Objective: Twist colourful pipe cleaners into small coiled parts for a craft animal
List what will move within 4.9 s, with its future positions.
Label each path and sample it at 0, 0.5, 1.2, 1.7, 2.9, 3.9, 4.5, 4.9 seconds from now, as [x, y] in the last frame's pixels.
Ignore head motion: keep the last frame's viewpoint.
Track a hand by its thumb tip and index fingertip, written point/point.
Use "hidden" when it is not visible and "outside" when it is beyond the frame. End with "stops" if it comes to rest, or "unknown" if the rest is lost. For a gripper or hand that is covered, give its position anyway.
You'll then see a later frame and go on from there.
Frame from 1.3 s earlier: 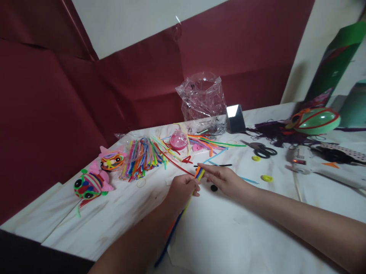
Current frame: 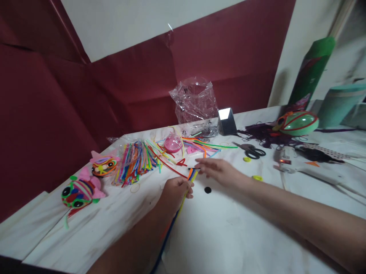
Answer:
bunch of blue and orange pipe cleaners: [177, 211] [175, 211] [182, 214] [183, 215] [184, 182] [186, 176] stops
long yellow pipe cleaner: [182, 204] [180, 204] [189, 204] [190, 198] [191, 183] [192, 182] [193, 180] [191, 178]
left hand: [190, 183]/[193, 187] [189, 181]/[192, 185] [200, 194]/[203, 198] [198, 189]/[202, 193] [206, 183]/[207, 187] [201, 175]/[200, 180] [204, 178]/[206, 180] [202, 176]/[204, 177]
right hand: [201, 166]/[194, 160] [258, 146]/[261, 148] [213, 188]/[211, 189] [215, 189]/[216, 194] [218, 190]/[217, 194] [216, 191]/[216, 195] [216, 189]/[217, 189] [215, 187]/[209, 187]

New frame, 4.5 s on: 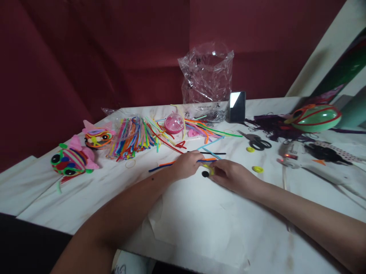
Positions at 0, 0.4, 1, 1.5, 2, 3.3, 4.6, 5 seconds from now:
right hand: [214, 175]/[215, 175] [215, 172]/[208, 172] [214, 172]/[217, 180] [215, 174]/[214, 174] [213, 175]/[215, 179] [214, 175]/[212, 179] [215, 159]/[217, 170] [215, 170]/[225, 175]

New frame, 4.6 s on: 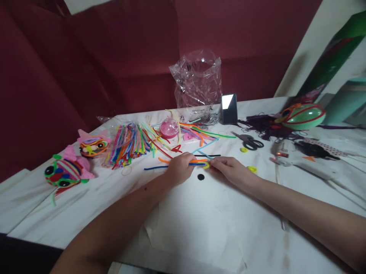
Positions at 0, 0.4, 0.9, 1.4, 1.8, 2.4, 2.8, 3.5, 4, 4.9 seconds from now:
left hand: [193, 164]/[196, 165] [193, 164]/[199, 166] [193, 161]/[198, 164] [195, 164]/[200, 166] [198, 165]/[200, 166] [195, 169]/[200, 171] [191, 168]/[200, 170] [195, 166]/[200, 167] [194, 171]/[199, 169] [198, 172]/[200, 172]
right hand: [209, 162]/[212, 173] [210, 173]/[219, 177] [210, 162]/[213, 171] [209, 168]/[214, 172] [208, 168]/[216, 174] [210, 178]/[208, 180] [209, 179]/[206, 180] [209, 180]/[207, 182] [209, 179]/[207, 182] [209, 179]/[211, 182]

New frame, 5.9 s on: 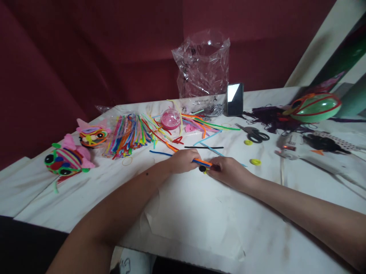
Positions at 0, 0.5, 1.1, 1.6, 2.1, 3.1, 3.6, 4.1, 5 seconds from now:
bunch of blue and orange pipe cleaners: [182, 157] [183, 157] [174, 142] [175, 133] [174, 138] [182, 145] [182, 147] [177, 143] [167, 136]
long yellow pipe cleaner: [188, 159] [187, 160] [179, 149] [184, 131] [179, 151] [185, 159] [183, 163] [167, 153] [167, 153]
short yellow pipe cleaner piece: hidden hidden hidden hidden hidden hidden [213, 148] [213, 148] [205, 156]
black-handled scissors: [253, 134] [253, 134] [253, 134] [251, 132] [257, 129] [215, 159] [216, 160] [240, 140] [250, 150]
left hand: [196, 164]/[199, 165] [197, 164]/[199, 166] [188, 141]/[186, 143] [186, 133]/[184, 136] [187, 137]/[182, 139] [194, 149]/[191, 148] [197, 149]/[193, 150] unknown
right hand: [211, 171]/[212, 174] [211, 171]/[212, 174] [219, 148]/[218, 152] [261, 132]/[258, 135] [261, 130]/[257, 128] [215, 165]/[208, 157] [217, 164]/[209, 160] [238, 146]/[234, 140] [220, 147]/[218, 151]

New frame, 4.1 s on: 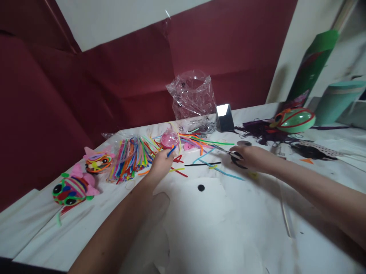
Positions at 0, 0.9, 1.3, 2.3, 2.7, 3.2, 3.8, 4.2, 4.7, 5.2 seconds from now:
bunch of blue and orange pipe cleaners: [177, 164] [167, 158] [186, 176] [175, 185] [178, 186] [178, 188] [179, 189] [177, 191] [173, 188] [173, 190]
short yellow pipe cleaner piece: [213, 167] [204, 174] [199, 179] [200, 185] [205, 182] [204, 185] [203, 175] [203, 183] [207, 186] [206, 186]
black-handled scissors: [233, 156] [241, 166] stops
right hand: [235, 161]/[231, 155] [217, 163]/[216, 167] [200, 177]/[201, 180] [204, 185]/[202, 190] [208, 182]/[210, 189] [205, 186]/[204, 190] [199, 178]/[206, 185] [203, 183]/[210, 190] [210, 184]/[214, 188] [211, 186]/[207, 188]

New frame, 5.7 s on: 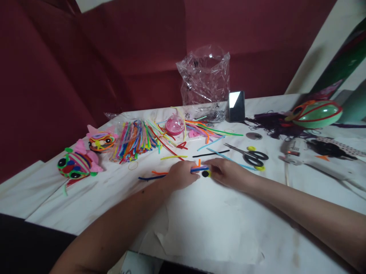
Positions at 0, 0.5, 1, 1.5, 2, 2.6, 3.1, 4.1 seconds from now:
bunch of blue and orange pipe cleaners: [175, 174] [174, 173] [179, 173] [180, 171] [185, 171] [188, 167] [190, 163] [186, 173]
short yellow pipe cleaner piece: [209, 173] [209, 173] [208, 173] [207, 174] hidden hidden [208, 164] [204, 164]
left hand: [198, 176]/[195, 176] [197, 173]/[193, 175] [202, 175]/[199, 175] [205, 169]/[197, 174] [201, 173]/[201, 177] [207, 166]/[204, 173] [209, 162]/[202, 169] [206, 163]/[201, 168]
right hand: [213, 173]/[205, 170] [215, 173]/[209, 175] [212, 174]/[211, 176] [210, 169]/[211, 173] [212, 172]/[210, 175] [208, 167]/[209, 173] [211, 162]/[211, 169] [208, 163]/[207, 167]

